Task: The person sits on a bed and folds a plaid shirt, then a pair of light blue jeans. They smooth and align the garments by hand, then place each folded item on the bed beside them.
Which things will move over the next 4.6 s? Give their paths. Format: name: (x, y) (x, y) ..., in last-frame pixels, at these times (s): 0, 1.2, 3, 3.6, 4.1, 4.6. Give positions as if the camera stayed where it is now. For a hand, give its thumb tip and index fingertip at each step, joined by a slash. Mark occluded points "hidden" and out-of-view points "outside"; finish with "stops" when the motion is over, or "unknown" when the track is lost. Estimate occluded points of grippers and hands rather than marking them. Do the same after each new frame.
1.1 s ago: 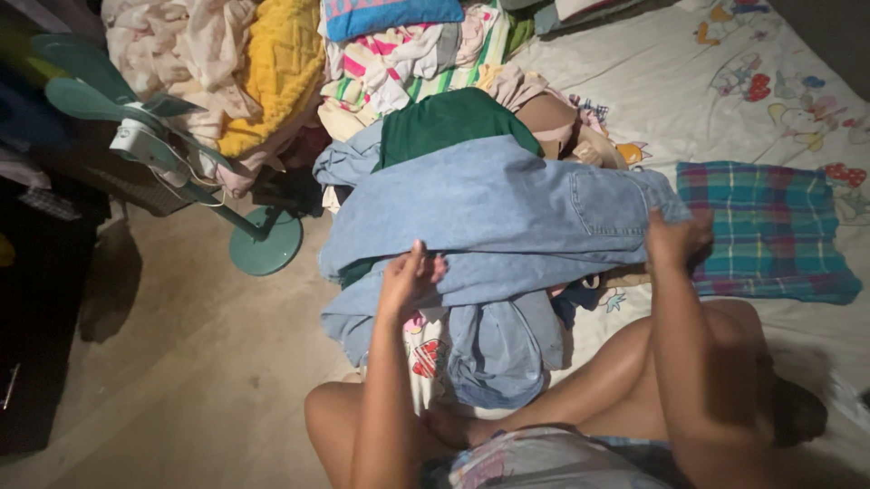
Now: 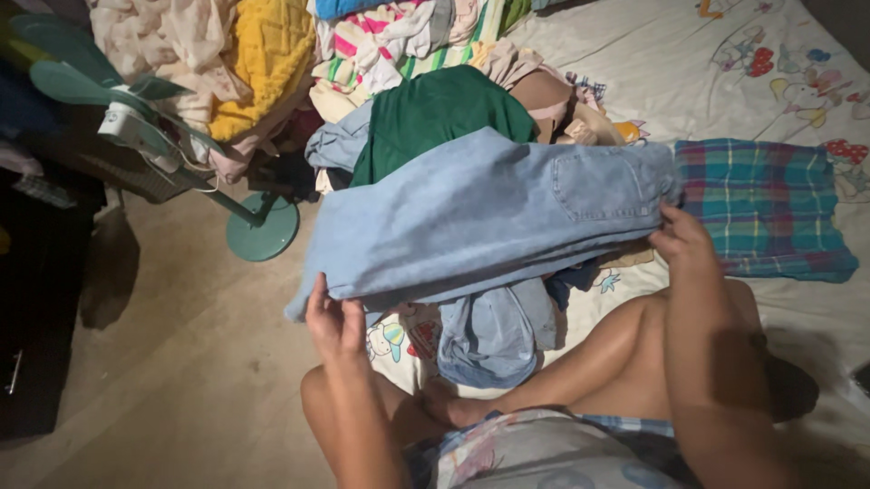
light blue jeans: (489, 220) (478, 192) (493, 198) (497, 211) (495, 219) (512, 218)
left hand: (310, 294)/(331, 272) (282, 261)/(298, 259) (465, 284)/(441, 220) (420, 230)/(395, 197) (369, 217)/(370, 211) (446, 236)/(444, 219)
right hand: (660, 194)/(650, 191) (642, 112)/(630, 105) (520, 194)/(508, 171) (513, 207)/(529, 198) (599, 152)/(588, 154) (582, 181)/(598, 175)

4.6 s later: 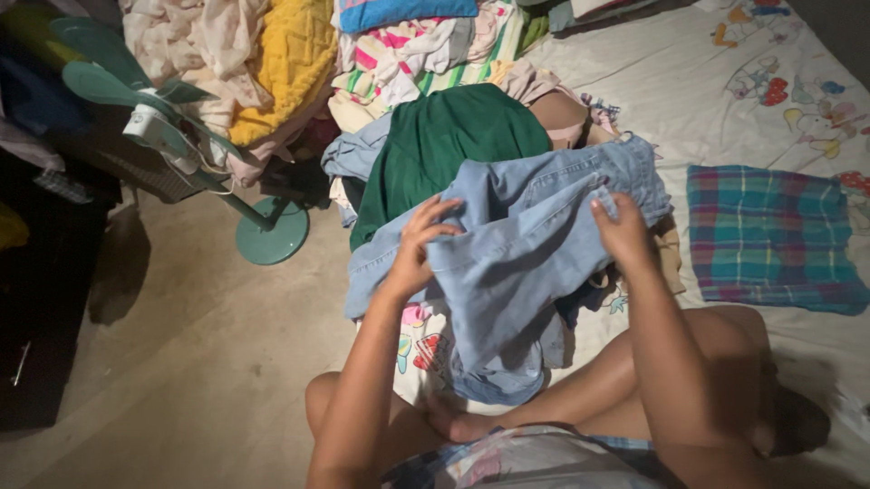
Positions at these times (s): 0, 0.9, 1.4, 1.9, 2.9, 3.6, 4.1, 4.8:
light blue jeans: (523, 238) (507, 238) (504, 231) (502, 225) (453, 236) (476, 233) (493, 217) (438, 189)
left hand: (457, 253)/(456, 237) (389, 201)/(388, 206) (508, 230)/(493, 198) (352, 283)/(348, 284) (193, 346)/(206, 312) (197, 337)/(184, 346) (230, 316)/(231, 322) (110, 282)/(136, 279)
right hand: (594, 203)/(610, 198) (641, 164)/(637, 161) (536, 189)/(548, 155) (542, 179)/(551, 151) (442, 242)/(439, 201) (571, 226)/(586, 214) (615, 213)/(606, 206) (626, 204)/(627, 206)

